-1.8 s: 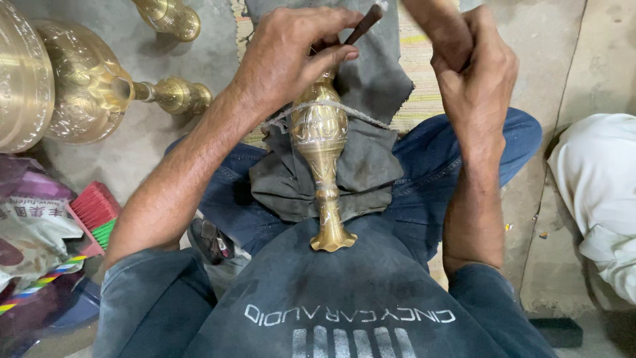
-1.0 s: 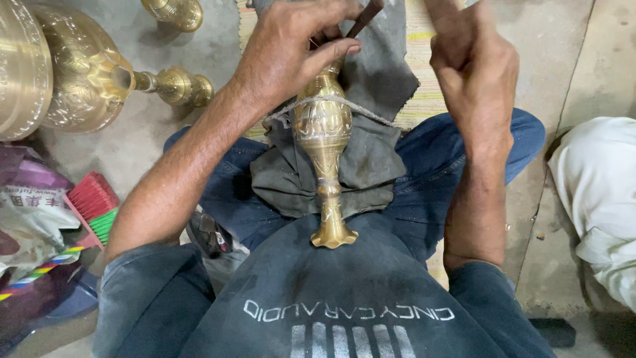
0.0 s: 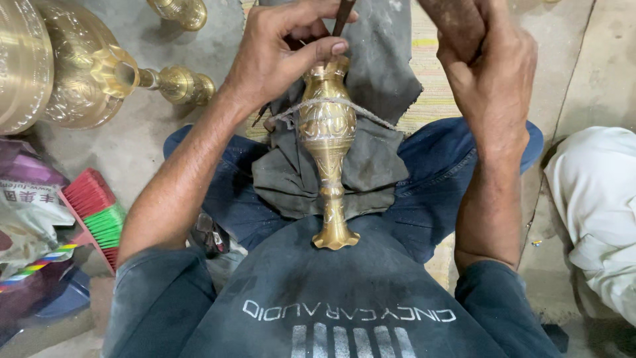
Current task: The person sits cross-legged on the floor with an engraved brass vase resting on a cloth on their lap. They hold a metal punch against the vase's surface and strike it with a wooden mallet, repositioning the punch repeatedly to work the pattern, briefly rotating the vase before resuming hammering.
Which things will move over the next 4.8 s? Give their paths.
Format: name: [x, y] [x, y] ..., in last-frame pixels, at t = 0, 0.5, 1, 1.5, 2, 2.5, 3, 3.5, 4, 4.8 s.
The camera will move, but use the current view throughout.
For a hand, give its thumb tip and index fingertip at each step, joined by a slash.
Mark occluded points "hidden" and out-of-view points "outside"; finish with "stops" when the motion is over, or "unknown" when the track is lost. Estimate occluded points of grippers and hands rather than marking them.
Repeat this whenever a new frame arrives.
dark metal punch: [339, 27] [338, 29] [339, 30] [332, 26] [343, 40] [339, 34] [334, 34] [332, 37] [329, 36] [295, 23]
wooden mallet: [459, 22] [445, 8] [425, 11] [443, 11] [416, 18] [438, 13] [468, 13] [409, 17] [410, 14] [431, 14]
left hand: [344, 48]/[349, 11] [342, 50]/[343, 16] [343, 50]/[347, 15] [339, 48]/[342, 16] [339, 55]/[344, 22] [334, 52]/[340, 25] [335, 54]/[341, 26] [335, 56]/[335, 28] [335, 57]/[335, 25] [295, 14]/[298, 6]
right hand: [453, 55]/[467, 11] [446, 17]/[479, 13] [449, 22]/[468, 7] [461, 39]/[468, 12] [450, 39]/[462, 9] [453, 41]/[464, 12] [460, 33]/[480, 17] [460, 38]/[469, 11] [461, 34]/[466, 15] [441, 31]/[448, 2]

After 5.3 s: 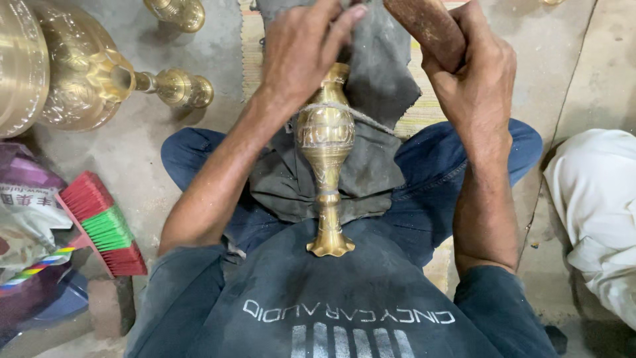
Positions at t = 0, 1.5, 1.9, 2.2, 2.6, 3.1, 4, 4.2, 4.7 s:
wooden mallet: [435, 32] [431, 25] [423, 27] [444, 28] [448, 32] [432, 36] [463, 32] [473, 35] [471, 32]
left hand: [359, 13]/[356, 2] [351, 60]/[349, 20] [352, 60]/[350, 22] [351, 57]/[350, 20] [352, 62]/[355, 25] [359, 64]/[365, 26] [353, 67]/[361, 29] [355, 65]/[360, 26] [347, 62]/[353, 25]
right hand: [437, 45]/[445, 26] [438, 38]/[462, 18] [445, 51]/[462, 21] [447, 55]/[457, 15] [449, 53]/[471, 18] [438, 53]/[466, 27] [456, 58]/[476, 23] [457, 63]/[472, 27] [452, 44]/[477, 15]

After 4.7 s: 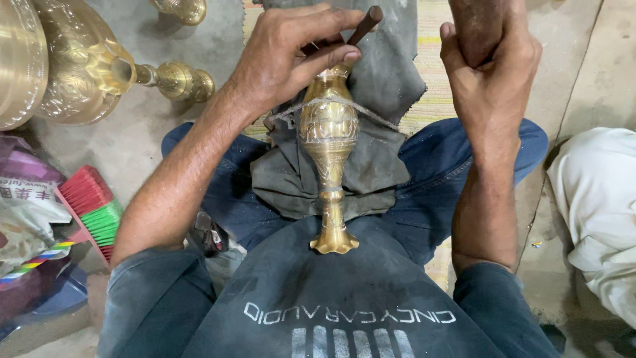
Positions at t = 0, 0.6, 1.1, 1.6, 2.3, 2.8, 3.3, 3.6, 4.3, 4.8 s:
dark metal punch: [356, 37] [352, 36] [349, 37] [345, 40] [326, 36] [327, 37] [327, 36] [329, 30] [337, 11] [379, 48]
wooden mallet: [477, 27] [439, 23] [466, 22] [425, 21] [426, 5] [455, 12] [434, 8] [450, 10] [442, 37] [433, 60]
left hand: [351, 57]/[358, 19] [348, 56]/[353, 20] [347, 56]/[351, 19] [346, 55]/[348, 20] [336, 57]/[333, 25] [334, 57]/[332, 24] [330, 56]/[329, 26] [313, 13]/[319, 2] [345, 38]/[337, 21] [370, 69]/[379, 40]
right hand: [457, 39]/[484, 10] [459, 45]/[476, 19] [467, 47]/[481, 20] [459, 48]/[465, 15] [481, 20]/[485, 6] [474, 33]/[484, 13] [457, 23]/[468, 5] [453, 26]/outside [446, 59]/[462, 45] [412, 82]/[434, 76]

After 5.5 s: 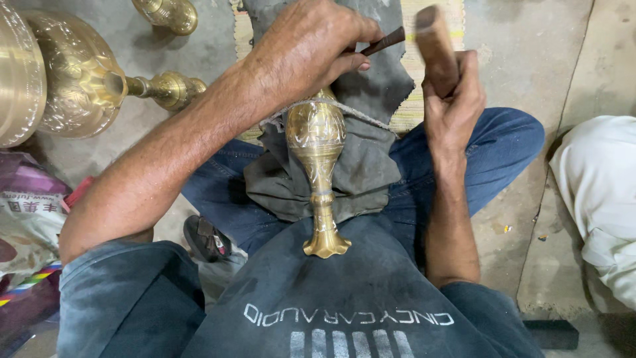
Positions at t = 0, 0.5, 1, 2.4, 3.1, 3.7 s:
dark metal punch: [374, 48] [367, 46] [367, 43] [357, 43] [346, 41] [348, 42]
wooden mallet: [438, 55] [457, 45] [431, 46] [469, 35] [432, 30] [459, 35]
left hand: [369, 66]/[374, 41] [362, 63]/[363, 41] [362, 61]/[365, 38] [354, 62]/[353, 33] [341, 64]/[342, 33] [343, 64]/[347, 31]
right hand: [426, 74]/[447, 64] [428, 72]/[449, 60] [431, 70]/[453, 59] [447, 66]/[466, 49] [441, 40]/[473, 20] [432, 52]/[463, 36]

